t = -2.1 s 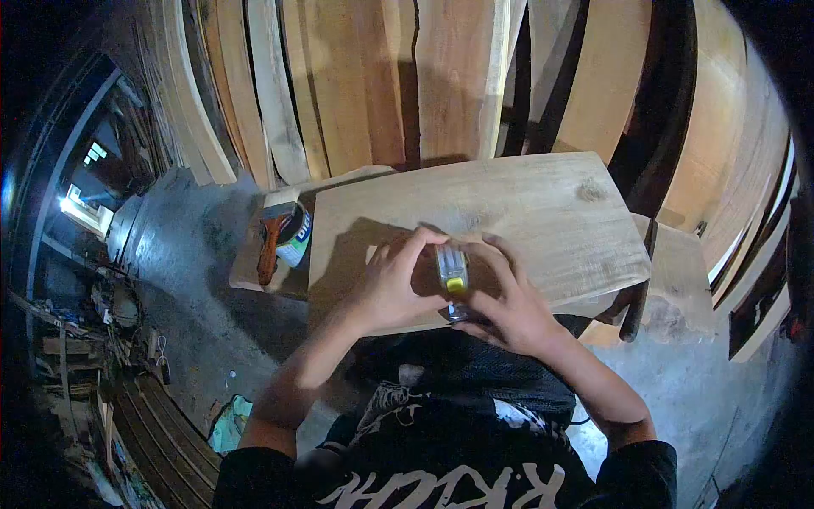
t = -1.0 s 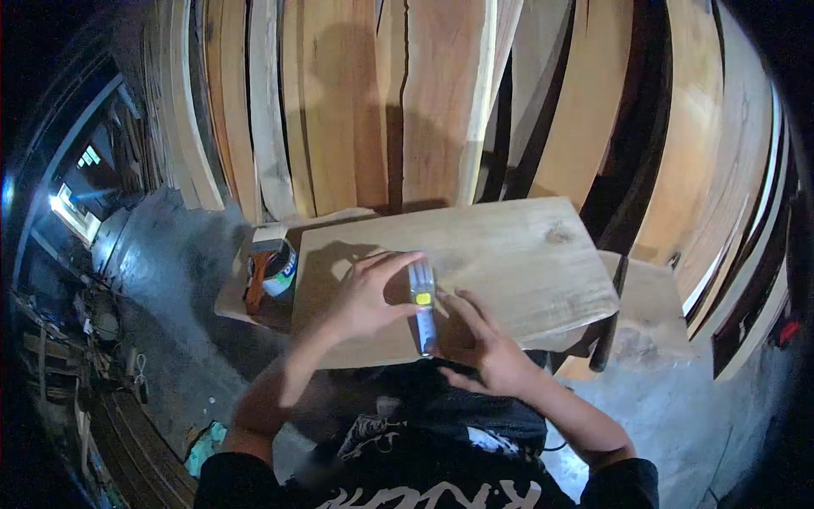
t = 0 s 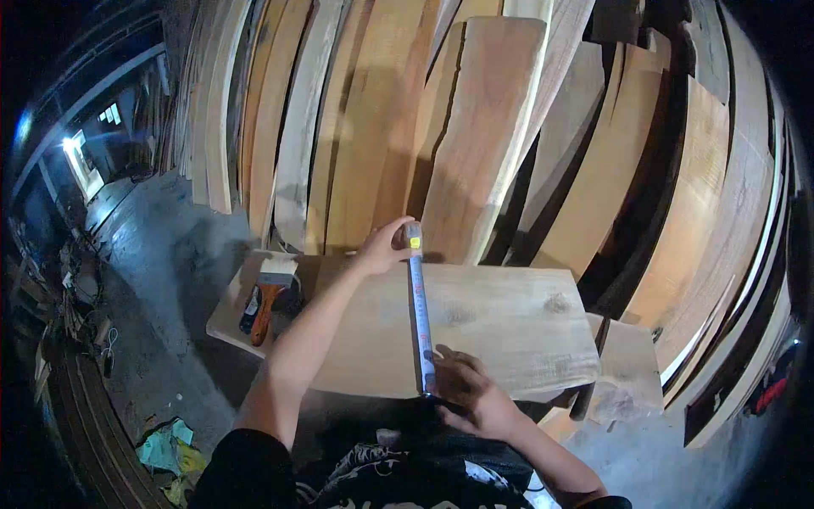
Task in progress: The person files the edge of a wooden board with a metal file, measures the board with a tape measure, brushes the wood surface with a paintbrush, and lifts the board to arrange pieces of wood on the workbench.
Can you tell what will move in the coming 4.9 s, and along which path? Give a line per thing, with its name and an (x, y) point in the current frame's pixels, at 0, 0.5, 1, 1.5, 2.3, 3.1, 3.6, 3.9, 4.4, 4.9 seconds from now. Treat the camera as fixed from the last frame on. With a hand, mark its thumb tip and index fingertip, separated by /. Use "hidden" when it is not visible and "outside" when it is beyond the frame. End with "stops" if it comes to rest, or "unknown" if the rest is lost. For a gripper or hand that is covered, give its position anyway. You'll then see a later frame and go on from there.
tape measure with yellow button: (413, 237) (415, 248) (422, 244) (423, 245) (423, 241) (421, 247) (425, 262) (431, 275) (433, 305) (450, 344)
left hand: (416, 256)/(413, 221) (423, 262)/(420, 228) (429, 259)/(424, 223) (429, 260)/(425, 221) (426, 257)/(419, 219) (425, 263)/(420, 225) (429, 280)/(423, 244) (433, 296)/(435, 260) (442, 319)/(447, 300) (455, 357)/(462, 339)
right hand: (444, 413)/(434, 390) (436, 411)/(427, 388) (439, 408)/(429, 387) (444, 402)/(431, 384) (447, 402)/(436, 382) (446, 397)/(434, 382) (445, 395)/(438, 380) (445, 394)/(439, 380) (447, 392)/(442, 379) (485, 354)/(491, 337)

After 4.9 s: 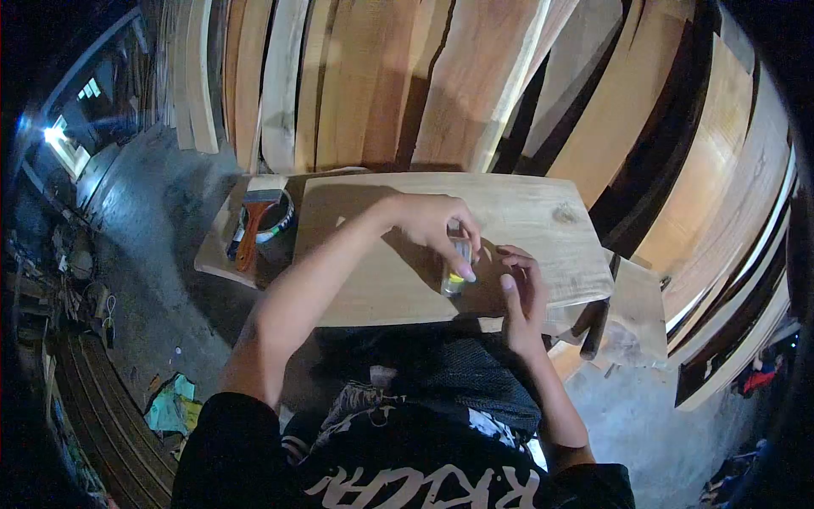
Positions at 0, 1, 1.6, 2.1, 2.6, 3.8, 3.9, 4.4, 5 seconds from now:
tape measure with yellow button: (457, 265) (657, 270) (653, 333) (645, 350) (643, 358) (648, 350) (648, 349) (647, 344) hidden
left hand: (463, 280)/(470, 259) (457, 186)/(435, 160) (481, 195)/(453, 183) (488, 208)/(459, 190) (495, 214)/(463, 197) (486, 211)/(457, 193) stops
right hand: (498, 277)/(503, 258) (655, 280)/(671, 257) (647, 328)/(662, 313) (642, 347)/(653, 341) (636, 352)/(651, 343) (638, 347)/(657, 339) (639, 346)/(657, 339) (635, 340)/(658, 330) (642, 341)/(661, 337)

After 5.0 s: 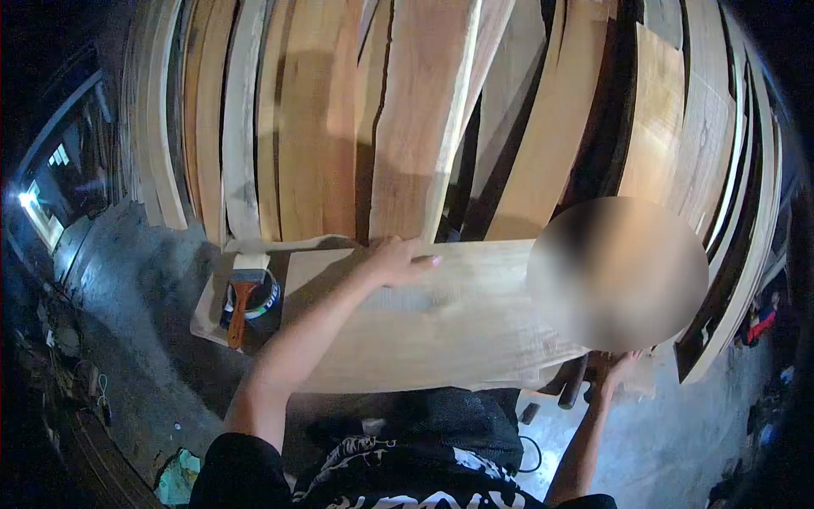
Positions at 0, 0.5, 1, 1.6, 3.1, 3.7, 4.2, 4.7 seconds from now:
paintbrush with orange handle: (243, 293) (243, 293) (243, 293) (243, 293) (212, 276) (307, 297) (296, 247) (358, 348)
left hand: (439, 262)/(412, 251) (436, 259)/(410, 251) (433, 255)/(408, 253) (436, 257)/(416, 245) (210, 297)/(199, 282) (303, 252)/(294, 261) (315, 250)/(309, 240) (359, 347)/(358, 332)
right hand: (617, 339)/(634, 330) (594, 347)/(601, 340) (576, 356)/(591, 341) (574, 360)/(597, 348) (620, 317)/(632, 307) (595, 320)/(610, 305) (583, 324)/(599, 302) (551, 341)/(558, 313)

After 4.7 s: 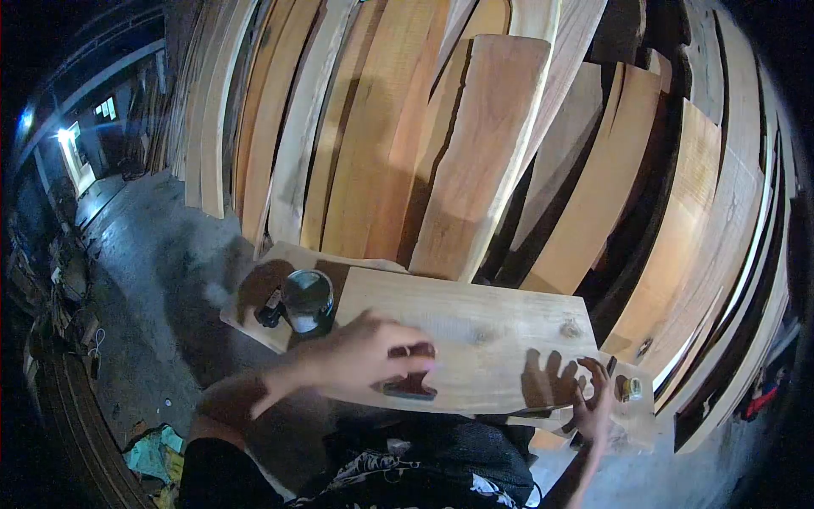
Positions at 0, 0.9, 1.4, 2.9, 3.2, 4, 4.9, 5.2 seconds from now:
paintbrush with orange handle: (416, 369) (471, 404) (451, 322) (502, 323) (516, 383) (539, 394) (542, 402) (573, 303)
left hand: (430, 366)/(426, 353) (466, 413)/(473, 394) (427, 360)/(413, 320) (429, 364)/(423, 331) stops
right hand: (575, 389)/(584, 364) (489, 416)/(497, 373) (448, 331)/(451, 332) (506, 331)/(493, 324) (528, 391)/(511, 386) (542, 405)/(528, 401) (553, 397)/(537, 396) (575, 302)/(572, 298)

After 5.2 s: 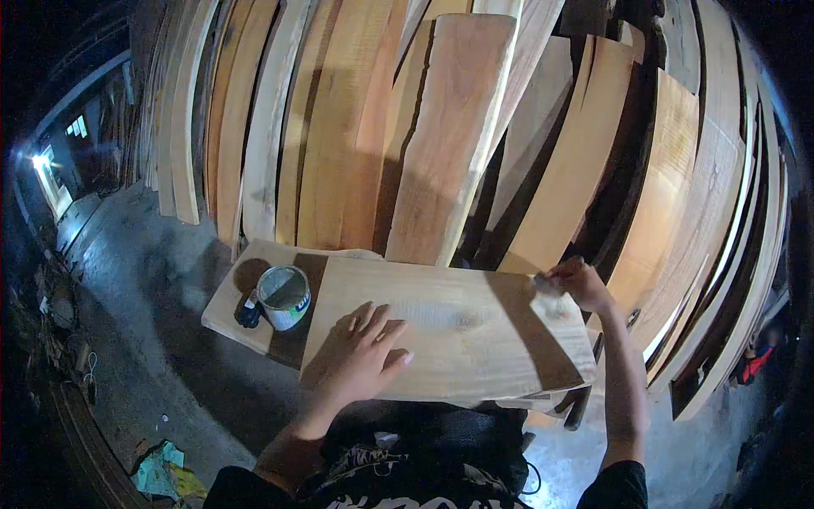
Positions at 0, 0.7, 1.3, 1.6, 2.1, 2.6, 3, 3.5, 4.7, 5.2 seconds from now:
paintbrush with orange handle: (555, 280) (543, 327) (525, 384) (536, 380) (552, 374) (548, 319) (405, 343) (603, 352) (576, 282) (461, 253)
left hand: (408, 357)/(402, 322) (407, 356)/(401, 324) (405, 354)/(399, 324) (407, 354)/(403, 321) (408, 351)/(405, 319) (407, 350)/(403, 319) (387, 345)/(402, 315) (402, 342)/(405, 323) stops
right hand: (556, 279)/(552, 274) (548, 349)/(540, 342) (532, 388)/(518, 380) (554, 305)/(549, 297) (552, 379)/(546, 371) (544, 323)/(546, 322) (401, 350)/(408, 341) (603, 352)/(602, 346) (577, 272)/(575, 277) (463, 265)/(460, 238)

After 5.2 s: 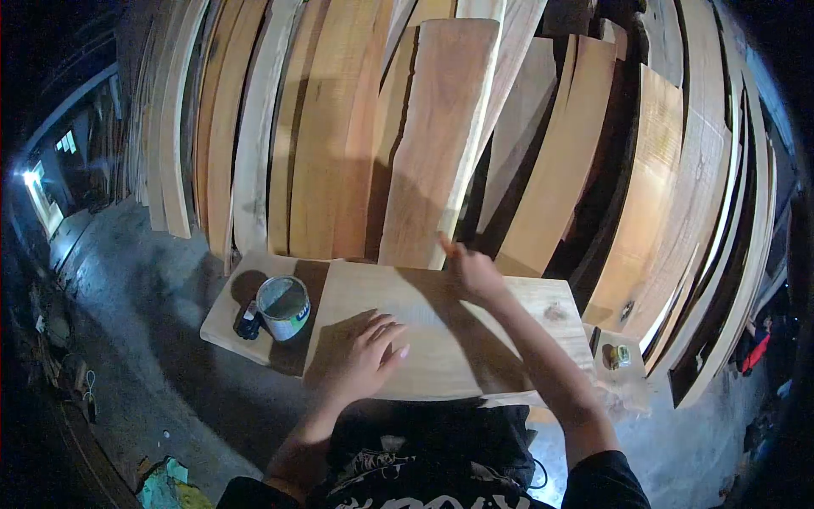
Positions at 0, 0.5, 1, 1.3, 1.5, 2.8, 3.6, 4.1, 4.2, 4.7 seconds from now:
paintbrush with orange handle: (454, 256) (367, 286) (447, 331) (389, 370) (395, 373) (420, 369) stops
left hand: (406, 349)/(402, 326) (402, 350)/(397, 344) (384, 332)/(393, 337) (321, 315)/(344, 319) (331, 321)/(345, 321) (407, 152)/(336, 12) (245, 99)/(240, 31) (215, 94)/(220, 42) (195, 88)/(204, 39) (317, 191)/(291, 196)
right hand: (457, 268)/(452, 241) (351, 283)/(359, 283) (440, 339)/(442, 334) (381, 381)/(399, 366) (398, 387)/(409, 361) (659, 164)/(711, 96) (679, 158)/(718, 100) (678, 161)/(704, 111) (677, 173)/(703, 123) (698, 247)/(699, 240)

